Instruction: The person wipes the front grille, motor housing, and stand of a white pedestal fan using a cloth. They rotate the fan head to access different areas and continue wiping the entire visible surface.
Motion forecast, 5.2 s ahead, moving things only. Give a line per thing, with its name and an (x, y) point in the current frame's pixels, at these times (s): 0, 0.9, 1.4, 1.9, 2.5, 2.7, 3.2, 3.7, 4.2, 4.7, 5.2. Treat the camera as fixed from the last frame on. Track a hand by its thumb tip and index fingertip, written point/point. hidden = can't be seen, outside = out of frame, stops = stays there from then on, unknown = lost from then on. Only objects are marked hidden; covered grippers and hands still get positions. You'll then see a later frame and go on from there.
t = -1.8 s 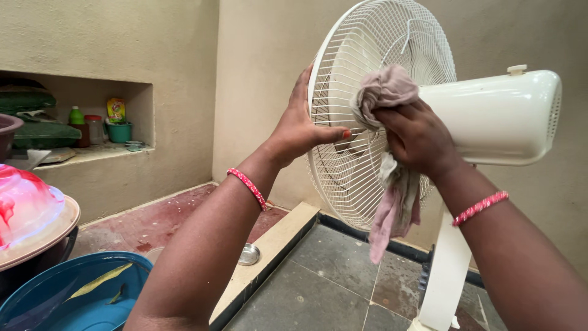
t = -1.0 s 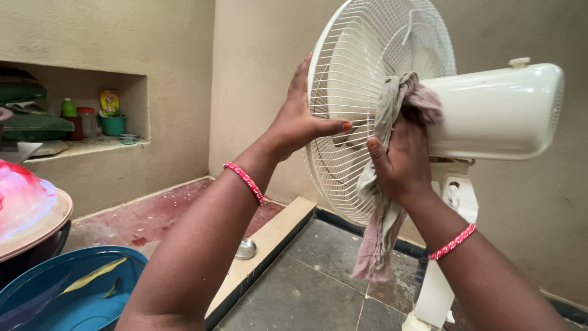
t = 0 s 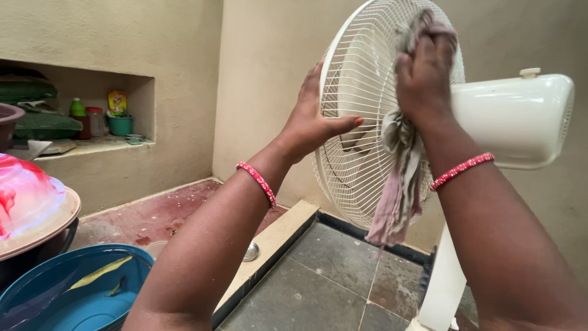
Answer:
white pedestal fan: (464, 129) (473, 110) (475, 126) (461, 120) (454, 139) (457, 143) (458, 143) (442, 145) (438, 159) (444, 177) (447, 181)
pink and grey cloth: (404, 124) (416, 102) (410, 131) (348, 41) (415, 108) (402, 108) (410, 161) (399, 223) (465, 277) (468, 306) (459, 295)
left hand: (359, 123)/(324, 56) (359, 119)/(324, 55) (355, 118)/(322, 53) (356, 119)/(333, 68) (357, 116)/(316, 61) (333, 89)/(318, 64) (339, 102)/(314, 73) (360, 180)/(303, 142) (394, 275)/(378, 253) (470, 317)/(422, 269) (463, 313)/(425, 267)
right hand: (398, 53)/(412, 29) (413, 30)/(419, 20) (416, 79)/(417, 69) (323, 89)/(326, 81) (402, 121)/(401, 104) (352, 136)/(352, 115) (393, 169)/(399, 142) (380, 232)/(381, 222) (480, 270)/(496, 251) (471, 275)/(470, 257) (462, 275)/(450, 262)

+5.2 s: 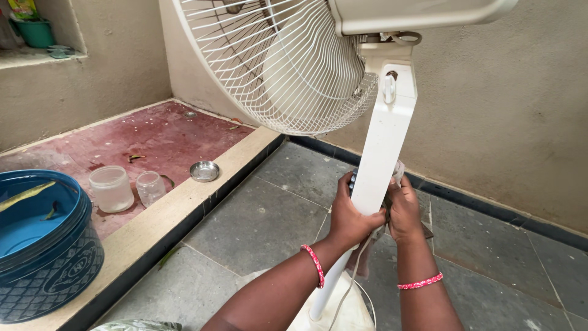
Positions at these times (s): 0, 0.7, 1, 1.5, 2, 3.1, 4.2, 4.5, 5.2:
white pedestal fan: (377, 69) (379, 78) (381, 126) (379, 167) (380, 149) (379, 161) (377, 124) (374, 107) (362, 123)
pink and grey cloth: (390, 198) (390, 195) (392, 206) (391, 185) (390, 196) (368, 234) (348, 252) (345, 261) (365, 271)
left hand: (385, 211)/(355, 172) (381, 215)/(353, 168) (360, 239)/(360, 203) (367, 221)/(367, 206) (372, 199)/(358, 192) (360, 223)/(364, 200) (352, 216)/(354, 194) (351, 227)/(350, 201) (355, 238)/(358, 210)
right hand: (393, 178)/(386, 168) (392, 180)/(393, 165) (400, 186)/(408, 166) (371, 194)/(395, 162) (371, 194)/(399, 173) (330, 224)/(365, 214) (336, 222)/(343, 211) (333, 231)/(337, 219) (337, 235)/(354, 227)

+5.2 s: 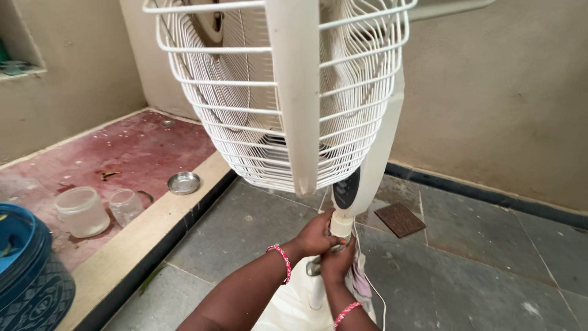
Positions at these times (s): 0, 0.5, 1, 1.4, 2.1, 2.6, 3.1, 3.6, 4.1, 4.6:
white pedestal fan: (340, 120) (369, 129) (369, 126) (361, 129) (373, 123) (376, 134) (365, 155) (352, 150) (394, 116) (394, 116)
pink and grey cloth: (358, 276) (329, 259) (326, 262) (320, 276) (353, 249) (352, 232) (333, 258) (318, 266) (339, 259) (545, 200)
left hand: (344, 243)/(345, 212) (346, 226)/(340, 202) (341, 226)/(331, 207) (331, 239)/(316, 222) (343, 221)/(328, 205) (348, 216)/(345, 192) (338, 217)/(330, 205) (329, 227)/(317, 212) (311, 214)/(293, 188) outside
right hand: (326, 240)/(344, 230) (337, 220)/(335, 213) (321, 227)/(321, 221) (306, 240)/(307, 225) (339, 214)/(329, 206) (338, 217)/(349, 207) (337, 215)/(330, 210) (329, 224)/(318, 220) (339, 231)/(352, 218) outside

